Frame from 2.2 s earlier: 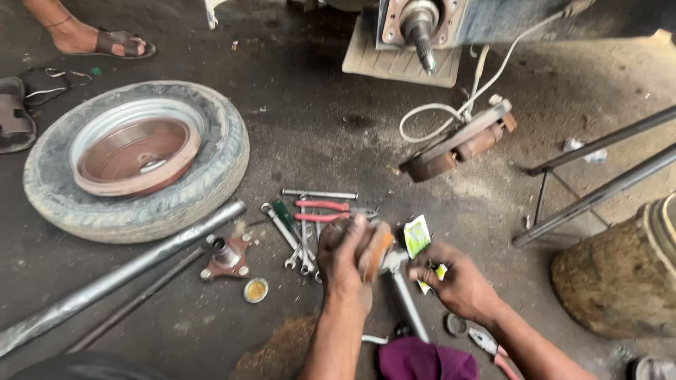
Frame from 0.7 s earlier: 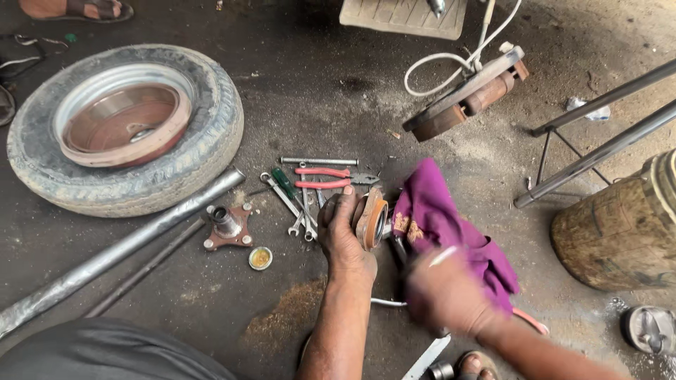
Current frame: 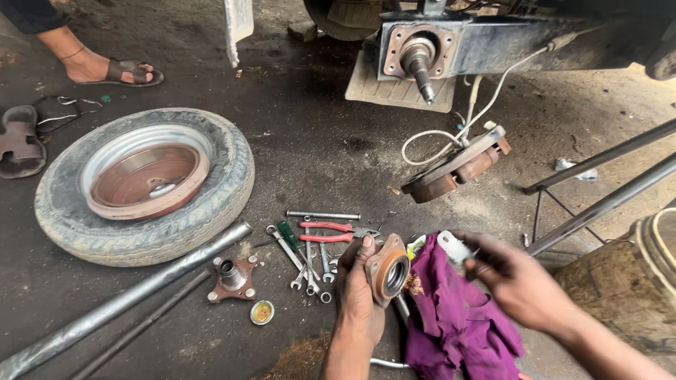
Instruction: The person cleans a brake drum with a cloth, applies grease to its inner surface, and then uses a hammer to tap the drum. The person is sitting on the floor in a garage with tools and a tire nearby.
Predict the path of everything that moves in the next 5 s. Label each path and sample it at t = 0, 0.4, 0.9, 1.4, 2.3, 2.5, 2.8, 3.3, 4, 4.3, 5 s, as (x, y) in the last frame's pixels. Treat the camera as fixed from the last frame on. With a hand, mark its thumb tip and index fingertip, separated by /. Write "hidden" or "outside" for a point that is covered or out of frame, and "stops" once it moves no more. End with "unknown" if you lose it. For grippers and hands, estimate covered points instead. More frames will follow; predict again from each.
rusty flanged bearing housing: (387, 270) (418, 280) (417, 280) (410, 278) (403, 281) (404, 273) (408, 272) (411, 268) (407, 272) (412, 277) (412, 277)
flat metal scraper blade: (456, 249) (457, 262) (457, 257) (451, 258) (441, 268) (436, 266) (437, 264) (438, 259) (440, 253) (446, 265) (451, 250)
left hand: (367, 239)/(379, 246) (405, 244)/(401, 244) (402, 238)/(409, 249) (397, 245)/(388, 239) (399, 246)/(387, 241) (397, 245)/(384, 240) (400, 245)/(383, 236) (398, 243)/(384, 232) (396, 238)/(375, 239) (406, 239)/(407, 243) (403, 238)/(406, 243)
right hand: (463, 274)/(454, 244) (457, 273)/(447, 260) (458, 275)/(438, 262) (441, 270)/(433, 262) (446, 271)/(434, 260) (440, 276)/(430, 267) (450, 274)/(434, 263) (447, 272)/(438, 265) (449, 261)/(445, 249) (443, 281)/(435, 271) (443, 276)/(438, 266)

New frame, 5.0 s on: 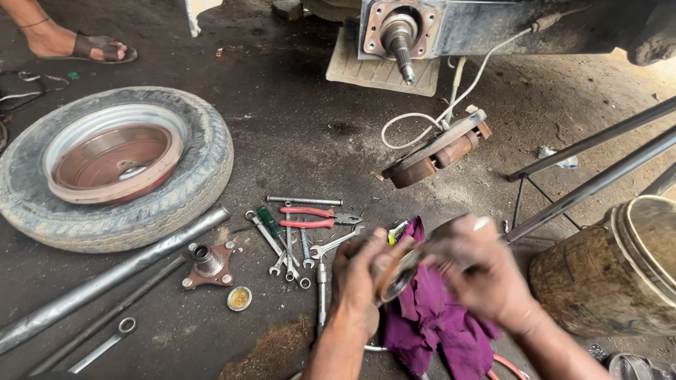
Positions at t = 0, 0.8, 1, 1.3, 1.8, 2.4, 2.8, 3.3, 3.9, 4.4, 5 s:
rusty flanged bearing housing: (393, 270) (395, 273) (397, 271) (385, 263) (384, 268) (384, 265) (383, 272) (388, 262) (382, 256) (379, 269) (363, 270)
flat metal scraper blade: (433, 243) (428, 247) (421, 244) (421, 246) (420, 251) (418, 257) (415, 262) (421, 262) (427, 262) (412, 245) (372, 275)
left hand: (385, 230)/(388, 236) (379, 233)/(383, 237) (380, 236)/(384, 236) (371, 230)/(390, 235) (367, 243)/(366, 224) (370, 238)/(383, 231) (372, 238)/(375, 232) (377, 238)/(373, 226) (364, 234)/(362, 219) (355, 246)/(365, 221) (356, 246)/(361, 220)
right hand: (425, 269)/(420, 260) (429, 261)/(424, 245) (425, 258)/(420, 242) (426, 262)/(424, 248) (420, 267)/(421, 259) (416, 262)/(413, 254) (420, 264)/(415, 254) (420, 262)/(416, 254) (414, 267)/(412, 261) (414, 260)/(403, 244) (395, 279)/(385, 259)

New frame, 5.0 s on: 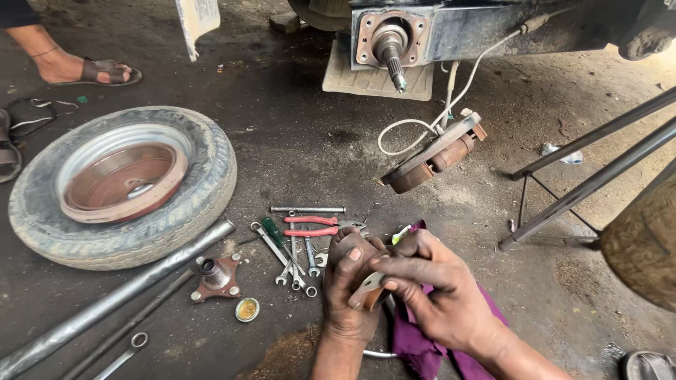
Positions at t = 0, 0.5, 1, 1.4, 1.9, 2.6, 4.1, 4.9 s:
rusty flanged bearing housing: (365, 279) (391, 273) (375, 259) (376, 262) (388, 266) (389, 272) (386, 267) (371, 268)
flat metal scraper blade: (374, 283) (443, 270) (458, 284) (419, 304) (419, 289) (423, 280) (415, 277) (411, 242)
left hand: (357, 255)/(362, 229) (369, 266)/(387, 226) (350, 241)/(380, 229) (351, 246)/(377, 231) (376, 255)/(388, 236) (380, 263)/(390, 235) (365, 250)/(386, 238) (347, 242)/(364, 239)
right hand: (396, 286)/(386, 266) (400, 288)/(401, 252) (449, 262)/(437, 260) (414, 287)/(419, 276) (415, 263)/(429, 265) (417, 256)/(427, 246) (405, 264)/(422, 258) (420, 247)/(418, 241)

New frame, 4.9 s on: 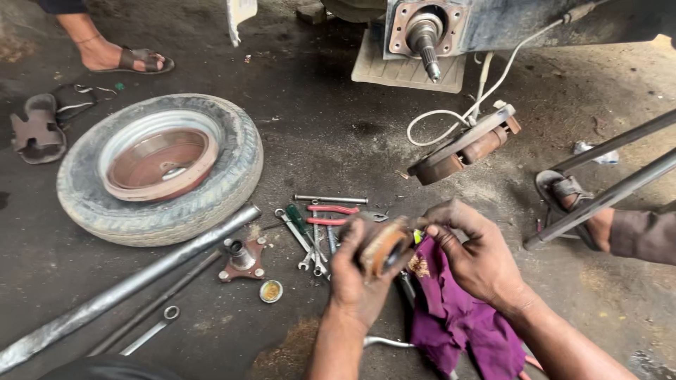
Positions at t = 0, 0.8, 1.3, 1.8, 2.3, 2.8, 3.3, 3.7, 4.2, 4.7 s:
flat metal scraper blade: (425, 225) (422, 228) (422, 227) (389, 252) (404, 238) (418, 226) (427, 221) (416, 230) (427, 226) (425, 230)
left hand: (360, 223)/(377, 221) (359, 225)/(387, 220) (358, 228)/(383, 223) (365, 222)/(384, 220) (363, 226)/(402, 220) (362, 228)/(392, 220) (356, 241)/(387, 216) (383, 228)/(391, 224) (388, 239)/(377, 212) (383, 238)/(374, 204)
right hand: (434, 231)/(431, 224) (422, 238)/(418, 230) (420, 239)/(417, 231) (413, 251)/(404, 240) (415, 237)/(413, 231) (416, 236)/(413, 233) (428, 239)/(428, 230) (427, 247)/(420, 238) (434, 251)/(421, 240) (430, 242)/(427, 230)

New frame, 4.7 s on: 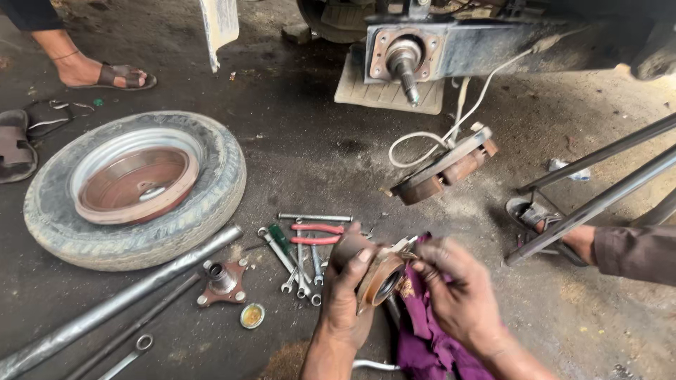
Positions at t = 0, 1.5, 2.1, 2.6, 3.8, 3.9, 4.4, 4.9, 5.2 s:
rusty flanged bearing housing: (376, 274) (363, 269) (370, 265) (367, 268) (368, 269) (371, 271) (366, 263) (369, 267) (368, 269)
flat metal scraper blade: (412, 247) (429, 229) (416, 248) (416, 260) (413, 258) (413, 259) (406, 264) (406, 261) (409, 252)
left hand: (371, 255)/(361, 221) (336, 246)/(345, 230) (365, 250)/(350, 229) (361, 253)/(345, 237) (362, 251)/(347, 239) (362, 252)/(345, 239) (354, 246)/(340, 235) stops
right hand: (417, 259)/(414, 247) (453, 233)/(461, 226) (418, 259)/(422, 233) (399, 256)/(412, 247) (398, 264)/(408, 255) (395, 263)/(408, 255) (389, 269)/(403, 264) (390, 268)/(404, 264) (401, 258)/(412, 263)

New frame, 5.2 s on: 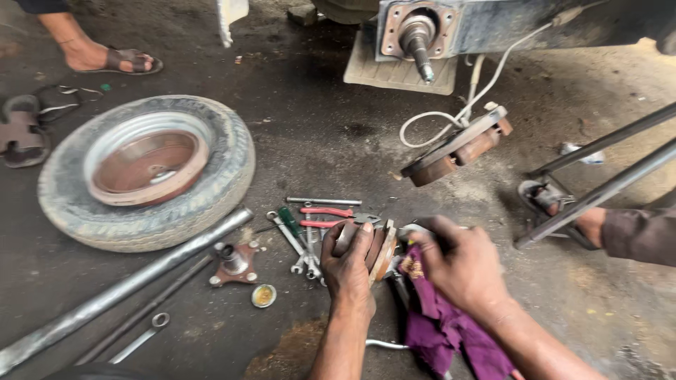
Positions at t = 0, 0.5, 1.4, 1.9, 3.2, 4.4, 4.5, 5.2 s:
flat metal scraper blade: (418, 232) (408, 243) (415, 233) (429, 234) (427, 261) (420, 230) (418, 237) (448, 254)
left hand: (364, 226)/(349, 220) (362, 228)/(347, 227) (370, 227)/(351, 225) (371, 229)/(346, 230) (359, 224)/(342, 220) (365, 235)/(382, 235) (356, 241)/(382, 234) (374, 238)/(367, 235)
right hand: (410, 238)/(421, 243) (399, 247)/(409, 249) (402, 248)/(413, 250) (401, 244)/(407, 234) (403, 257)/(408, 246) (411, 233)/(416, 226) (411, 241)/(420, 239) (410, 248)/(417, 234)

